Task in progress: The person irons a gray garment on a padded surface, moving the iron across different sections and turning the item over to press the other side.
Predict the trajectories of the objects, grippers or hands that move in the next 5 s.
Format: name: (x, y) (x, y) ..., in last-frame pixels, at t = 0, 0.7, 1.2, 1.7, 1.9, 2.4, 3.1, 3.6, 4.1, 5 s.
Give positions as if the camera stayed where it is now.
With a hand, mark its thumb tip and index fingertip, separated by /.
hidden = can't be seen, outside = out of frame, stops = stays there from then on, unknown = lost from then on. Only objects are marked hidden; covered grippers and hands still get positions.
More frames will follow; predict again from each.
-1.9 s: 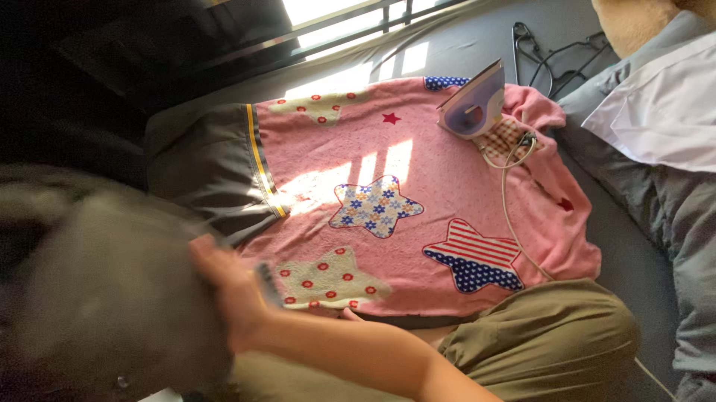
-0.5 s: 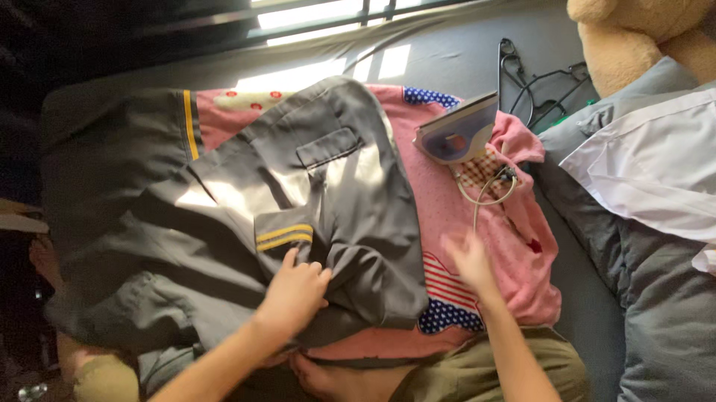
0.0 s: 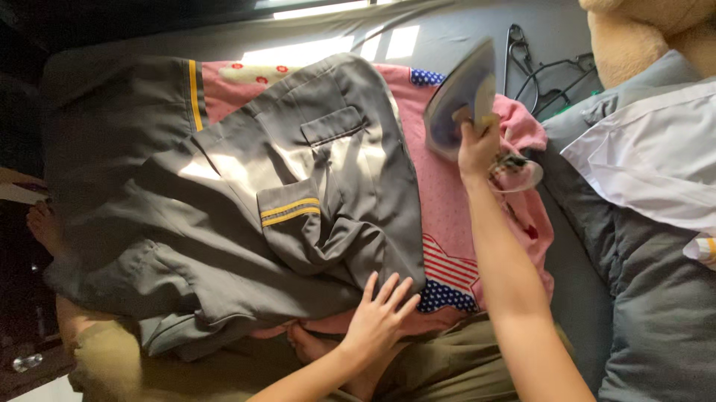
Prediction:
gray garment with yellow stripes: (241, 195) (232, 214) stops
blue and white clothes iron: (462, 103) (391, 219) (401, 226) (398, 263) (387, 220) (401, 258) (399, 255) (406, 260) (414, 258) (402, 257)
left hand: (398, 321)/(414, 294) (384, 316)/(390, 300) (367, 318)/(376, 304) (367, 320)/(375, 310) (368, 320)/(377, 310) (366, 320)/(374, 312) (368, 316)/(375, 308) (365, 319)/(375, 308) (378, 325)/(374, 314) (374, 321)/(384, 303)
right hand: (464, 116)/(475, 113) (385, 202)/(407, 211) (400, 209)/(420, 222) (396, 249)/(416, 260) (382, 204)/(400, 217) (397, 250)/(420, 257) (392, 245)/(415, 252) (400, 247)/(418, 252) (408, 249)/(432, 253) (395, 248)/(421, 253)

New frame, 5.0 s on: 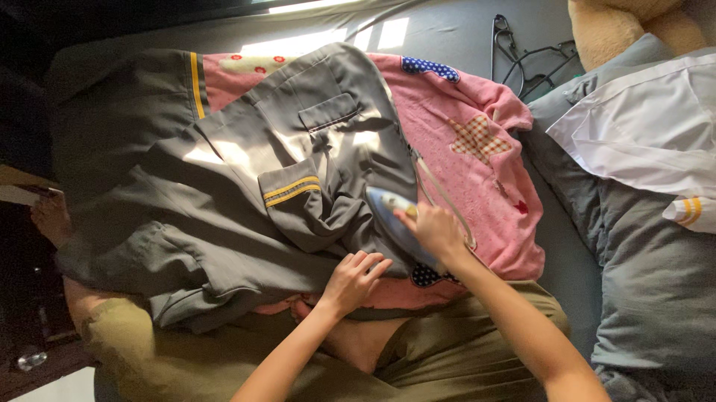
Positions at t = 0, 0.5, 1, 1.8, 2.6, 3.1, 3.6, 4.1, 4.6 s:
blue and white clothes iron: (402, 223) (394, 196) (360, 163) (376, 180) (398, 191) (388, 173) (406, 236) (398, 166) (410, 236)
right hand: (394, 213)/(419, 219) (377, 185)/(403, 184) (344, 148)/(361, 149) (359, 165)/(384, 169) (389, 175)/(411, 183) (382, 159)/(405, 167) (398, 228)/(422, 232) (391, 143)/(412, 153) (401, 226)/(423, 231)

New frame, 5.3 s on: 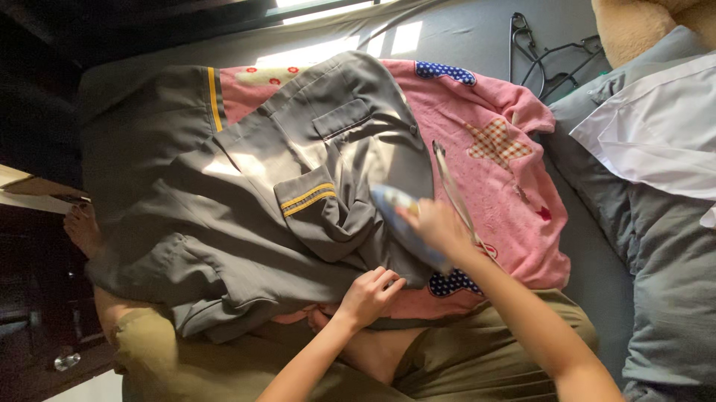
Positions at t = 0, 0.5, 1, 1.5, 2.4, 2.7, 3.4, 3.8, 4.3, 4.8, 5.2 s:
gray garment with yellow stripes: (257, 192) (257, 192) (264, 201) stops
blue and white clothes iron: (408, 224) (411, 188) (456, 189) (393, 182) (393, 116) (405, 143) (401, 151) (372, 126) (336, 122) (385, 112) (355, 110)
left hand: (393, 293)/(401, 281) (399, 287)/(406, 275) (407, 324)/(410, 315) (407, 289)/(396, 287) (334, 164)/(324, 138) (336, 166)/(325, 139) (301, 156)/(292, 138) (286, 154)/(278, 134) (257, 146)/(249, 145) stops
right hand: (399, 210)/(421, 217) (405, 169)/(428, 180) (453, 163)/(464, 178) (386, 163)/(405, 171) (387, 87)/(406, 99) (394, 125)/(412, 126) (393, 148)/(412, 142) (357, 127)/(369, 119) (320, 124)/(344, 116) (368, 105)/(378, 101) (337, 106)/(358, 99)

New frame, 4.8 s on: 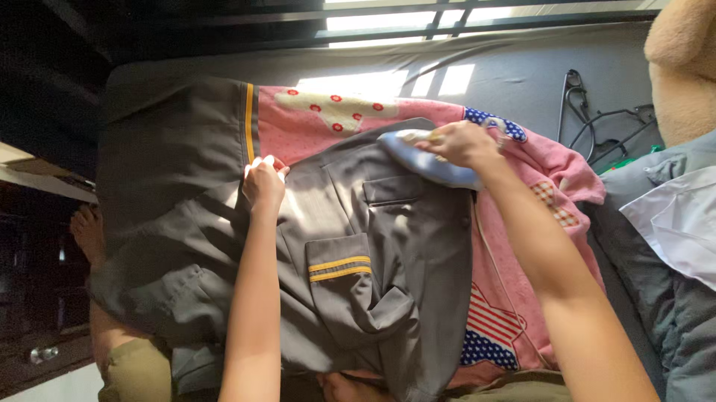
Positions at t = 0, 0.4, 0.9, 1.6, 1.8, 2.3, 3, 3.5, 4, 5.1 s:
blue and white clothes iron: (431, 157) (398, 149) (477, 157) (431, 225) (432, 212) (402, 214) (433, 285) (415, 240) (430, 308) (440, 297)
left hand: (288, 168)/(280, 170) (288, 167)/(281, 169) (287, 168)/(280, 169) (290, 171)/(283, 170) (335, 218)/(328, 215) (365, 353)/(363, 331) (374, 378)/(364, 365) (378, 372)/(366, 354) (378, 360)/(363, 346) (389, 346)/(383, 330)
right hand: (415, 149)/(425, 143) (381, 144)/(403, 137) (466, 152)/(485, 149) (430, 233)/(453, 219) (423, 208)/(441, 203) (384, 199)/(411, 194) (424, 273)/(450, 278) (408, 218)/(431, 226) (422, 306)/(448, 299) (430, 290)/(456, 296)

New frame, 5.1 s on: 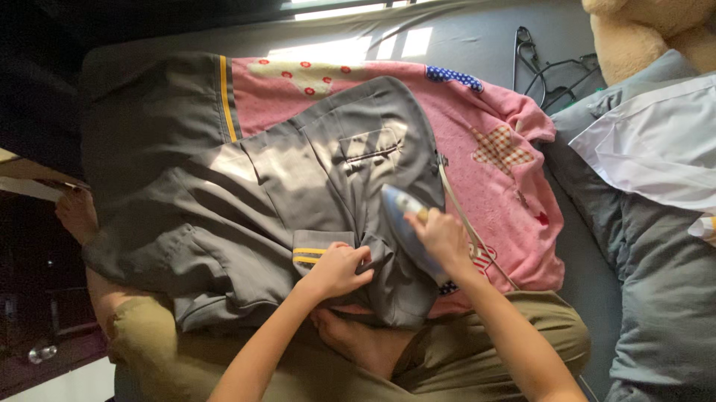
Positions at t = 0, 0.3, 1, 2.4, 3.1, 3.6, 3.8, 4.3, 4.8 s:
blue and white clothes iron: (414, 229) (412, 173) (414, 179) (428, 195) (427, 206) (420, 232) (410, 201) (358, 151) (353, 148)
left hand: (372, 272)/(366, 260) (372, 256)/(366, 246) (369, 253)/(365, 247) (363, 251)/(359, 247) (350, 251)/(348, 251) (353, 254)/(349, 253) (357, 261)/(354, 253) (385, 279)/(388, 262) (435, 280)/(434, 245)
right hand: (403, 221)/(429, 227) (411, 146)/(422, 164) (415, 152)/(422, 169) (427, 173)/(441, 186) (419, 187)/(441, 195) (413, 219)/(436, 221) (399, 186)/(419, 188) (347, 145)/(369, 138) (352, 173)/(369, 148)

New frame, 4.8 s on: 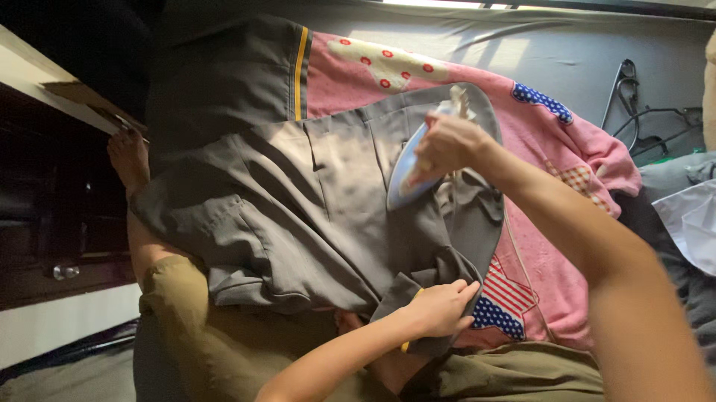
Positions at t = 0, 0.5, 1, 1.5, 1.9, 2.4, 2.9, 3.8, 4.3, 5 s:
blue and white clothes iron: (420, 162) (421, 176) (432, 185) (444, 169) (437, 198) (414, 165) (416, 171) (410, 109) (398, 125) (427, 207)
right hand: (413, 189)/(435, 166) (423, 216)/(436, 185) (430, 223)/(443, 190) (425, 187)/(456, 168) (423, 228)/(453, 205) (397, 162)/(429, 157) (393, 180)/(428, 168) (392, 88)/(423, 96) (376, 110)/(412, 113) (410, 227)/(438, 206)

